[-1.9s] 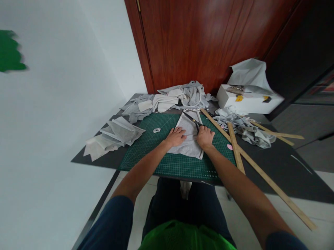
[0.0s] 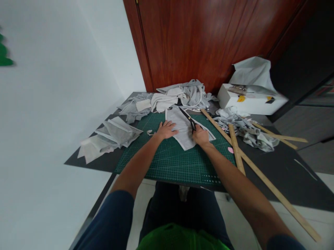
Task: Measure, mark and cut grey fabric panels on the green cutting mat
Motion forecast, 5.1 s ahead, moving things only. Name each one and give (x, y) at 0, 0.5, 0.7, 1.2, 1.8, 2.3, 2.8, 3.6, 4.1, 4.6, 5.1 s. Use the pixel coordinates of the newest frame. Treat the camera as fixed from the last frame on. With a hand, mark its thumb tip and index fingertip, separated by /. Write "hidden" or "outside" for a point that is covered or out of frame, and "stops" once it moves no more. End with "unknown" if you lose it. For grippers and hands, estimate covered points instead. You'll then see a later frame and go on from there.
black scissors: (190, 119) (187, 130) (183, 141) (182, 151) (174, 167) (172, 178) (170, 178) (169, 174) (168, 172) stops
grey fabric panel with white trim: (184, 127) (183, 128) (182, 130) (183, 135) (181, 136) stops
left hand: (178, 132)/(176, 124) (178, 139)/(179, 138) (176, 144)/(177, 143) (165, 147)/(168, 145) (164, 149)/(166, 147) stops
right hand: (194, 131)/(195, 128) (186, 136)/(186, 141) (182, 145)/(185, 152) (182, 155)/(184, 161) (173, 171)/(174, 179) (172, 186)/(173, 196) (172, 182)/(171, 193) (171, 179)/(169, 189) (169, 176)/(168, 186) stops

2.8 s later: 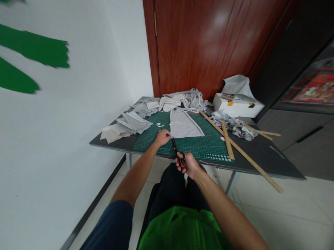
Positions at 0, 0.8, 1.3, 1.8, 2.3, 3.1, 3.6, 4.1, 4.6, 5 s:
black scissors: (176, 149) (175, 148) (175, 147) (175, 147) (175, 146) (175, 144) (174, 143) (174, 143) (174, 141) (173, 140)
left hand: (170, 137)/(171, 136) (170, 135)/(171, 136) (170, 135)/(171, 136) (170, 136)/(171, 136) (170, 135)/(171, 137) (170, 136)/(171, 137) (169, 136)/(171, 137) (171, 130)/(171, 131) stops
right hand: (178, 153)/(177, 160) (176, 152)/(175, 158) (175, 151)/(174, 157) (175, 152)/(174, 157) (174, 151)/(175, 156) (174, 148)/(175, 153) (174, 147)/(174, 151) (174, 148)/(174, 152) (174, 147)/(174, 151) (174, 145)/(174, 149)

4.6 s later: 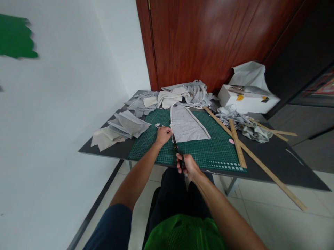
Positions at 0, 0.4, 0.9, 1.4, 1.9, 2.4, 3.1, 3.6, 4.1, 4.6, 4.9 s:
black scissors: (176, 148) (176, 146) (175, 145) (175, 143) (174, 141) (174, 140) (179, 142) (188, 138) (186, 139) (186, 140) (183, 143)
left hand: (170, 132)/(172, 132) (170, 132)/(172, 133) (170, 132)/(171, 133) (170, 132)/(171, 133) (169, 133)/(171, 134) (169, 133)/(171, 134) (170, 136)/(176, 128) (174, 141)/(181, 139) (180, 125)/(184, 124) (170, 130)/(172, 129) (170, 130)/(171, 128)
right hand: (177, 155)/(177, 161) (176, 152)/(176, 158) (176, 151)/(176, 156) (175, 149)/(175, 154) (174, 147)/(175, 152) (174, 145)/(175, 149) (180, 146)/(181, 151) (187, 142)/(188, 146) (186, 143)/(186, 147) (185, 145)/(186, 148) (184, 148)/(185, 154)

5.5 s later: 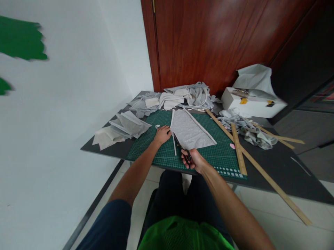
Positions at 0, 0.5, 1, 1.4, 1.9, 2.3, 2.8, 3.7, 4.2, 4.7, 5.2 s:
black scissors: (181, 147) (179, 145) (178, 144) (178, 143) (177, 141) (176, 141) (192, 132) (204, 138) (202, 136) (194, 138) (186, 145)
grey fabric panel with white trim: (190, 130) (191, 130) (191, 130) (191, 130) (191, 130) (190, 130) (189, 130) (198, 134) stops
left hand: (170, 132)/(172, 130) (170, 132)/(172, 130) (171, 132)/(172, 130) (170, 132)/(172, 130) (170, 132)/(172, 130) (170, 132)/(172, 130) (170, 132)/(172, 131) (185, 127)/(183, 129) (179, 129)/(181, 129) (175, 130)/(177, 127) (175, 130)/(178, 127)
right hand: (182, 150)/(182, 157) (180, 150)/(182, 156) (180, 149)/(181, 154) (179, 148)/(180, 153) (178, 147)/(179, 151) (178, 148)/(179, 151) (189, 136)/(191, 140) (201, 140)/(201, 145) (197, 140)/(199, 146) (193, 142)/(194, 148) (188, 150)/(188, 158)

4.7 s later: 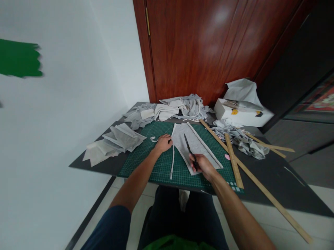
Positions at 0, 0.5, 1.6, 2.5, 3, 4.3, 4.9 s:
black scissors: (189, 151) (182, 159) (181, 158) (180, 155) (179, 154) (179, 154) (177, 151)
right hand: (188, 155)/(190, 162) (184, 164)/(184, 173) (182, 161)/(181, 169) (180, 160)/(181, 167) (179, 159)/(180, 166) (179, 158)/(179, 165) (177, 156)/(177, 162)

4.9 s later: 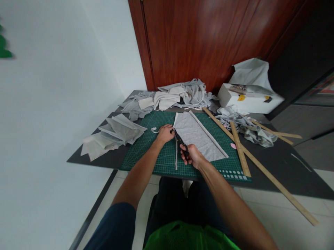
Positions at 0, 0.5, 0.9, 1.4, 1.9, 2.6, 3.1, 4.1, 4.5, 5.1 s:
black scissors: (181, 142) (181, 141) (181, 140) (186, 143) (195, 128) (200, 130) (201, 131) (184, 145) (187, 148) (185, 145)
left hand: (172, 131)/(175, 129) (173, 132)/(176, 128) (173, 132)/(175, 129) (173, 132)/(175, 128) (172, 133)/(174, 128) (188, 126)/(191, 124) (172, 129)/(175, 126) (173, 128)/(174, 126) (172, 131)/(174, 126) (172, 132)/(174, 126)
right hand: (181, 146)/(182, 153) (180, 146)/(182, 152) (180, 145)/(182, 151) (187, 146)/(190, 152) (195, 137)/(196, 141) (199, 139)/(201, 144) (199, 139)/(201, 145) (185, 151)/(186, 156) (190, 152)/(190, 159) (187, 149)/(187, 156)

